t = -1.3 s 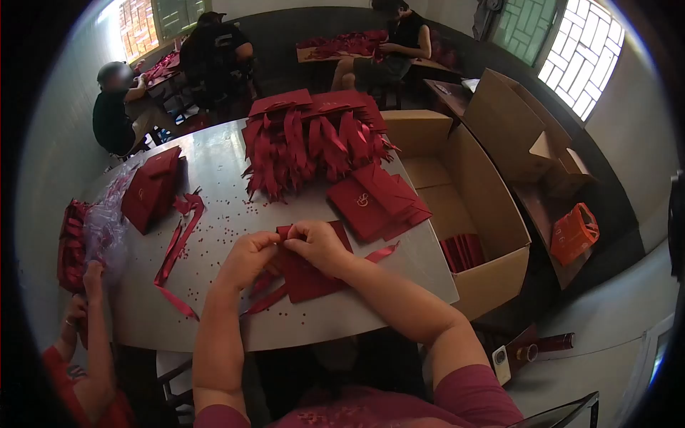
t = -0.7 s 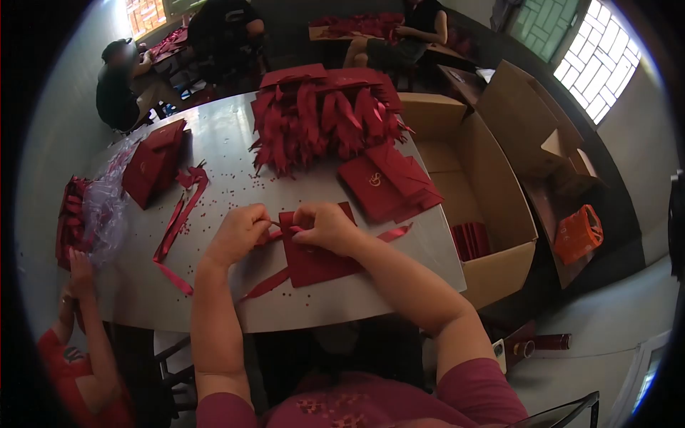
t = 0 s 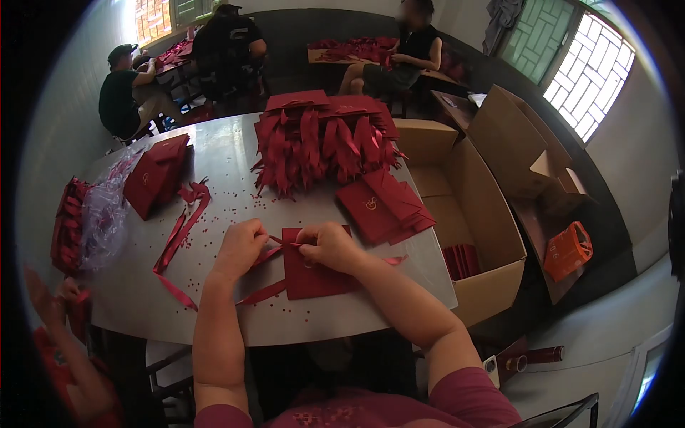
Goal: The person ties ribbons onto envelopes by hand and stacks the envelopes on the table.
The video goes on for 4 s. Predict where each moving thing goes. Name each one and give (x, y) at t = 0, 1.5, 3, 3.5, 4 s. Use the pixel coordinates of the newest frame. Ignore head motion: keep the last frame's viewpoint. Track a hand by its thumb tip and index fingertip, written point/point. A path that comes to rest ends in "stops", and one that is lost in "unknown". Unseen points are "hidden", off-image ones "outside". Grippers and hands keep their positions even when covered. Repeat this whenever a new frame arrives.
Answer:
red envelope with gold logo: (320, 263) (306, 250) (301, 221) stops
red satin ribbon: (293, 245) (320, 241) (290, 217) (296, 216) (295, 215)
left hand: (266, 238)/(261, 238) (279, 244)/(272, 249) (274, 236)/(271, 226) (277, 232)/(275, 223) (275, 236)/(275, 222)
right hand: (300, 251)/(299, 247) (317, 243)/(310, 227) (297, 240)/(300, 244) stops

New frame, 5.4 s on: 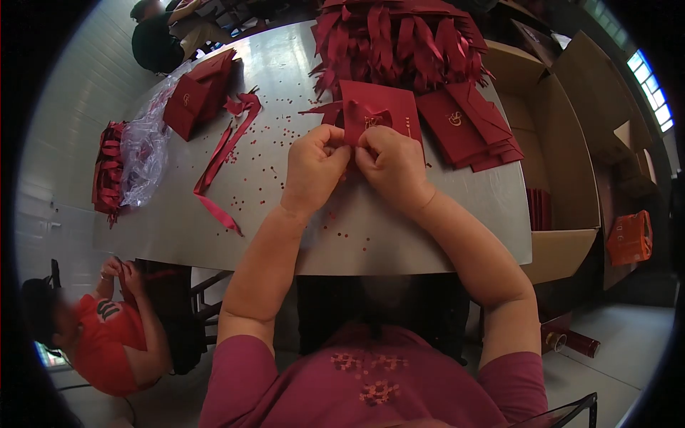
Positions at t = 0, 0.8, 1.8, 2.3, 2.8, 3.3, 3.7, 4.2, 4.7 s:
red envelope with gold logo: (381, 126) (374, 138) (370, 145) (362, 146) (365, 144) (357, 153) (354, 153) (326, 95) outside
red satin ribbon: (365, 118) (360, 123) (378, 129) (368, 138) (356, 139) (317, 162) (334, 161) (319, 135) outside
left hand: (349, 147)/(352, 142) (346, 162)/(356, 162) (349, 170)/(353, 172) (318, 155)/(314, 155) (308, 159)/(304, 157) (270, 181)/(271, 179) (341, 119)/(336, 105) (298, 100)/(296, 96) (347, 114)/(341, 107)
right hand: (362, 148)/(369, 148) (364, 158)/(360, 152) (392, 114)/(387, 104) (385, 119)/(378, 101) (386, 121)/(380, 102) (377, 127)/(376, 111) (374, 132)/(370, 115) (406, 104)/(411, 94) (498, 2)/outside

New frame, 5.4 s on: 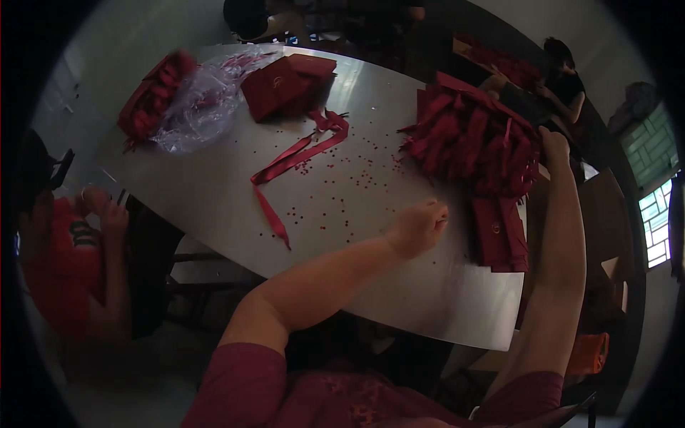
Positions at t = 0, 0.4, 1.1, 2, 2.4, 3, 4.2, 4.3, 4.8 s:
red envelope with gold logo: (500, 230) (500, 230) (459, 237) (434, 247) (435, 249) (436, 244) (443, 245) stops
red satin ribbon: (274, 169) (274, 169) (274, 169) (274, 169) (273, 169) (417, 157) (446, 279) stops
left hand: (443, 222)/(441, 218) (440, 220)/(438, 216) (449, 217)/(438, 223) (422, 220)/(418, 205) (435, 213)/(420, 213) (428, 208)/(428, 204) (444, 219)/(443, 215) (445, 218)/(446, 214) (449, 220)/(450, 217)
right hand: (538, 127)/(537, 133) (529, 179)/(534, 173) (473, 245)/(505, 230) (445, 228)/(468, 226) (287, 227)/(271, 231) (486, 92)/(501, 85) (454, 232)/(454, 230) stops

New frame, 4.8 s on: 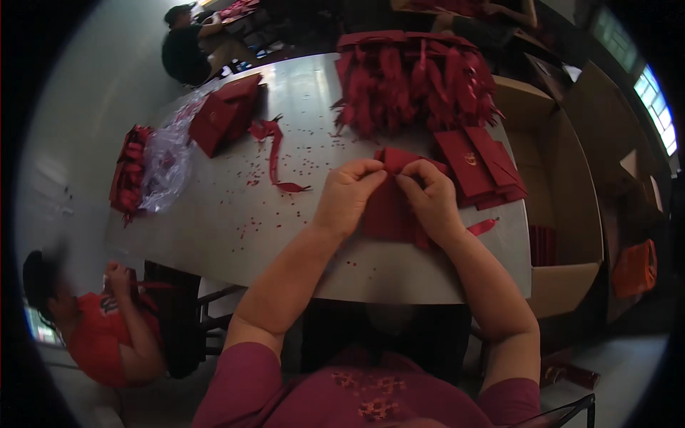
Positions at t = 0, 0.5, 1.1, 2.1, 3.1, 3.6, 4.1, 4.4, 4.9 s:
red envelope with gold logo: (400, 197) (399, 217) (400, 222) (400, 231) (376, 200) (388, 199) stops
red satin ribbon: (423, 231) (437, 237) (439, 238) (405, 194) (405, 169) (374, 188) (396, 183) (395, 192) (385, 183)
left hand: (383, 172)/(387, 169) (380, 178)/(380, 175) (383, 179)/(387, 171) (352, 178)/(352, 181) (337, 152)/(338, 154) (357, 190)/(350, 180) (351, 187)/(363, 173) (351, 186)/(363, 173) (357, 187)/(368, 171)
right hand: (401, 180)/(403, 179) (400, 183)/(402, 181) (401, 182)/(400, 180) (398, 196)/(398, 189) (482, 146)/(474, 132) (374, 193)/(373, 188) (404, 165)/(397, 166) (392, 182)/(390, 175) (380, 194)/(378, 192)

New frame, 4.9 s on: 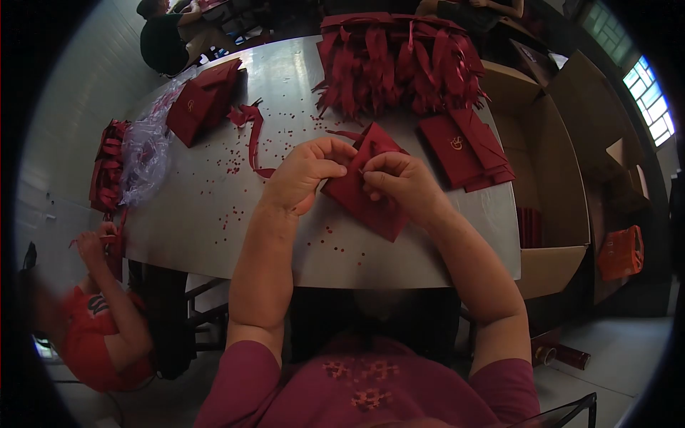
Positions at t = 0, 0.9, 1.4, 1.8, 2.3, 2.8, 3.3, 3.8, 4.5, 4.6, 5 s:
red envelope with gold logo: (370, 182) (387, 177) (383, 184) (383, 180) (377, 183) (383, 185) (376, 175) (366, 184) (377, 183) (379, 175) (353, 162)
red satin ribbon: (370, 166) (382, 150) (370, 161) (379, 156) (367, 158) (369, 175) (356, 164) (348, 174) (352, 177) (356, 174) (342, 171)
left hand: (343, 170)/(354, 153) (355, 172)/(355, 156) (353, 191)/(360, 158) (357, 186)/(361, 152) (352, 178)/(353, 154) (343, 209)/(345, 197) (346, 202)/(343, 191) (338, 199)/(325, 188) (349, 209)/(336, 190) (351, 209)/(337, 189) (341, 201)/(333, 188)
right hand: (367, 177)/(365, 175) (370, 179)/(371, 179) (368, 184)/(367, 181) (370, 179)/(370, 177) (368, 185)/(369, 184) (360, 213)/(362, 208) (360, 201)/(361, 197) (368, 191)/(367, 186) (369, 209)/(368, 207) (370, 208)/(369, 205) (359, 209)/(359, 200)

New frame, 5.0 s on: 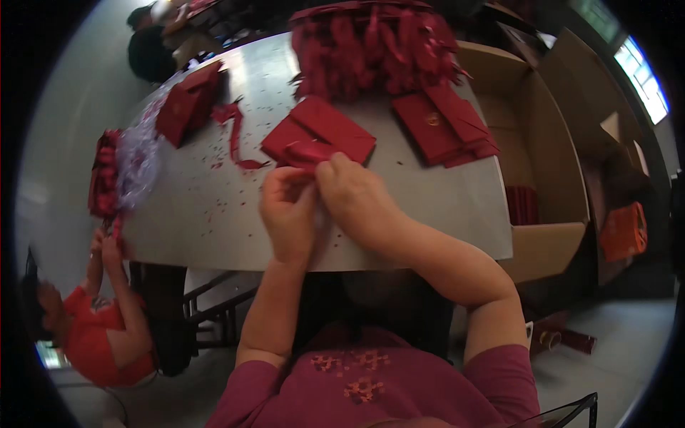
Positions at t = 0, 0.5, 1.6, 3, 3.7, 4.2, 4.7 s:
red envelope with gold logo: (319, 143) (334, 150) (325, 148) (320, 150) (328, 155) (330, 163) (336, 167)
red satin ribbon: (308, 153) (316, 157) (313, 157) (310, 158) (333, 159) (343, 164) (361, 171)
left hand: (311, 183)/(301, 171) (309, 180)/(294, 163) (318, 185)/(304, 168) (315, 183)/(314, 176) (322, 189)/(327, 181) (335, 192)/(335, 185) (335, 200)/(329, 200)
right hand: (328, 189)/(327, 180) (337, 169)/(336, 166) (336, 182)/(336, 180) (326, 180)/(327, 176) (359, 148)/(366, 136) (334, 147)/(331, 136) (347, 131)/(347, 132)

